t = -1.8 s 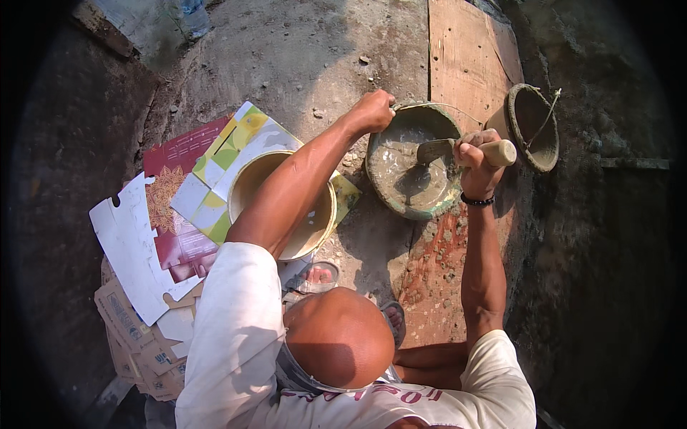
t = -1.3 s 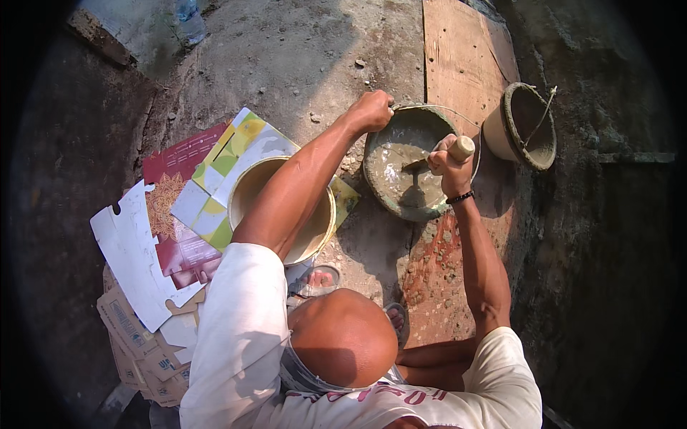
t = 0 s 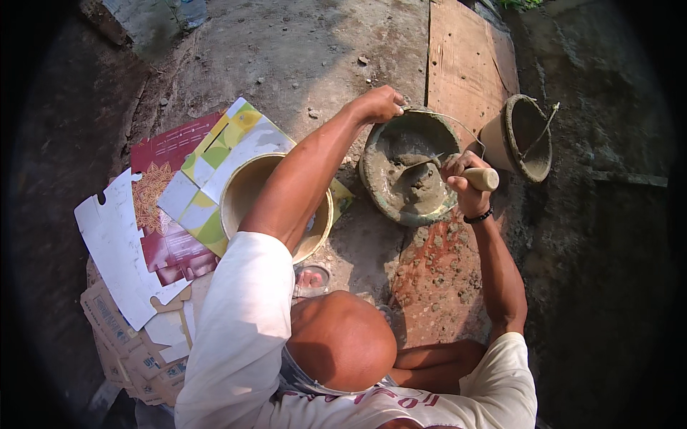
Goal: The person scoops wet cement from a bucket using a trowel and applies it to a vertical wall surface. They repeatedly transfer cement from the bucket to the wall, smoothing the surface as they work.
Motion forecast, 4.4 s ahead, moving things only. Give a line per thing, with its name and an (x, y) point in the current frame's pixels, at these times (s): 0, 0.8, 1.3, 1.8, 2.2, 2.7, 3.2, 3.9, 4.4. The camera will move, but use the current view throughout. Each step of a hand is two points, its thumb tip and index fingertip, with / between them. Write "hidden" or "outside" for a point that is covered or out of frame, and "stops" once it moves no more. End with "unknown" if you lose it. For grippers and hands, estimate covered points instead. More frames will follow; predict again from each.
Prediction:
trowel with wooden handle: (449, 169) (457, 142) (457, 153) (450, 182) (425, 139) (422, 169) (415, 159) (441, 162) (413, 189)
green bucket of wet cement: (412, 167) (414, 167) (414, 167) (411, 166) (403, 171) (403, 177) stops
left hand: (401, 114)/(404, 105) (404, 107)/(402, 88) (394, 238)/(390, 234) (379, 209)/(383, 207) (350, 192)/(355, 189) (359, 197)/(363, 200) (356, 192)/(357, 184) (375, 212)/(352, 189) (390, 214)/(353, 179)
right hand: (449, 179)/(459, 176) (455, 138)/(460, 142) (457, 154)/(462, 158) (452, 176)/(461, 176) (412, 123)/(419, 125) (414, 173)/(425, 173) (398, 153)/(407, 149) (433, 181)/(446, 175) (406, 215)/(413, 207)

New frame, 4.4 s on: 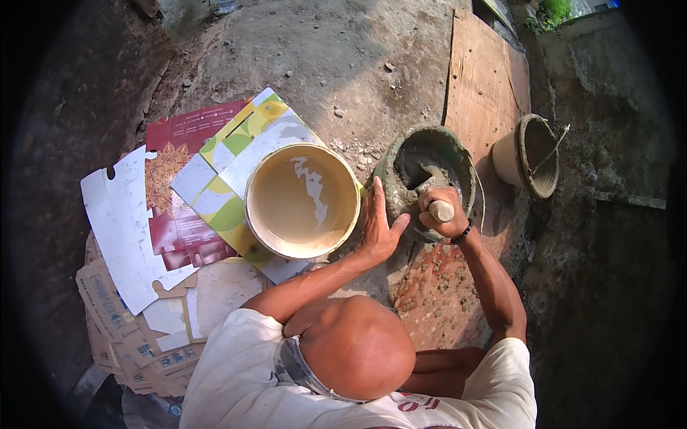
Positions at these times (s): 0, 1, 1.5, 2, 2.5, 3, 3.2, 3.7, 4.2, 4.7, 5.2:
trowel with wooden handle: (432, 193) (470, 149) (484, 198) (442, 159) (440, 178) (452, 185) (442, 171) (450, 190) (451, 179) (458, 168) (456, 167)
left hand: (407, 217)/(375, 179) (403, 215)/(377, 173) (401, 215)/(374, 173) (399, 217)/(372, 175) (396, 215)/(370, 173) (399, 217)/(372, 173) (406, 224)/(384, 178) (332, 209)/(317, 167) (269, 209)/(247, 174) (269, 212)/(255, 178) (275, 209)/(261, 176)
right hand: (423, 218)/(430, 211) (467, 133)/(473, 135) (486, 198)/(498, 198) (432, 151)/(440, 151) (430, 168)/(439, 173) (443, 179)/(452, 183) (435, 167)/(443, 169) (445, 187)/(453, 191) (445, 176)/(455, 180) (452, 161)/(462, 159) (455, 161)/(461, 165)

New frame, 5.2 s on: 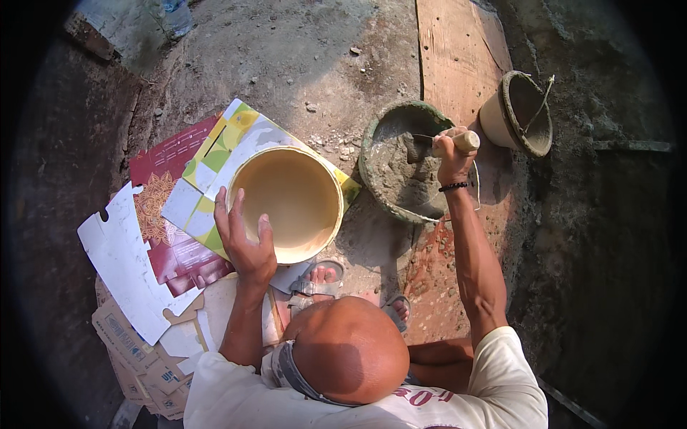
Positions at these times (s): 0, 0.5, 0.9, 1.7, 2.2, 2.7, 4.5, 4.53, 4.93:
trowel with wooden handle: (442, 140) (455, 132) (441, 136) (395, 152) (414, 176) (461, 187) (457, 175) (469, 178) (432, 139)
left hand: (261, 219)/(241, 189) (390, 257)/(394, 225) (385, 207)/(382, 202) (366, 194)/(367, 185) (370, 193)/(370, 185) (371, 191)/(374, 185) (371, 231)/(365, 217) (367, 237)/(362, 222) (360, 269)/(361, 254)
right hand: (440, 134)/(447, 137) (449, 120)/(458, 121) (443, 120)/(451, 123) (398, 176)/(405, 159) (413, 201)/(420, 187) (456, 207)/(472, 202) (453, 184)/(470, 181) (462, 189)/(479, 184) (421, 130)/(428, 129)

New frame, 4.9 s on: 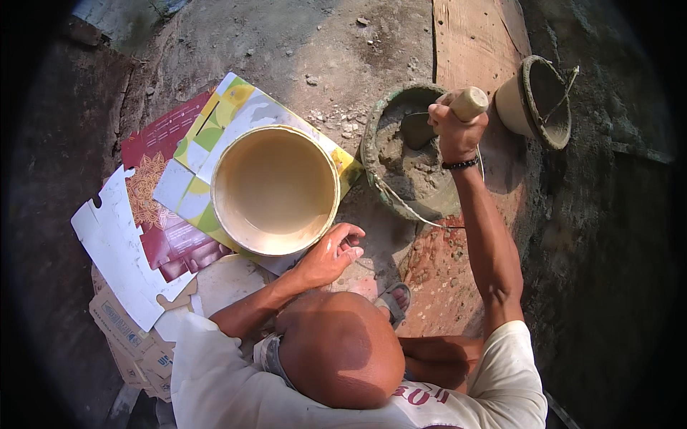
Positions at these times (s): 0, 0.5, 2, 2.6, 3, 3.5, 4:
trowel with wooden handle: (444, 116) (461, 143) (461, 146) (465, 154) (450, 141) (462, 143) (473, 148)
left hand: (359, 254)/(361, 236) (311, 269)/(313, 250) (256, 247)/(240, 205) (247, 247)/(240, 210) (247, 244)/(241, 195) (234, 189)/(226, 155) (230, 197)/(235, 149)
right hand: (433, 106)/(441, 105) (452, 135)/(462, 139) (461, 137)/(470, 137) (475, 143)/(482, 144) (452, 139)/(462, 139) (469, 134)/(474, 136) (365, 233)/(357, 202)

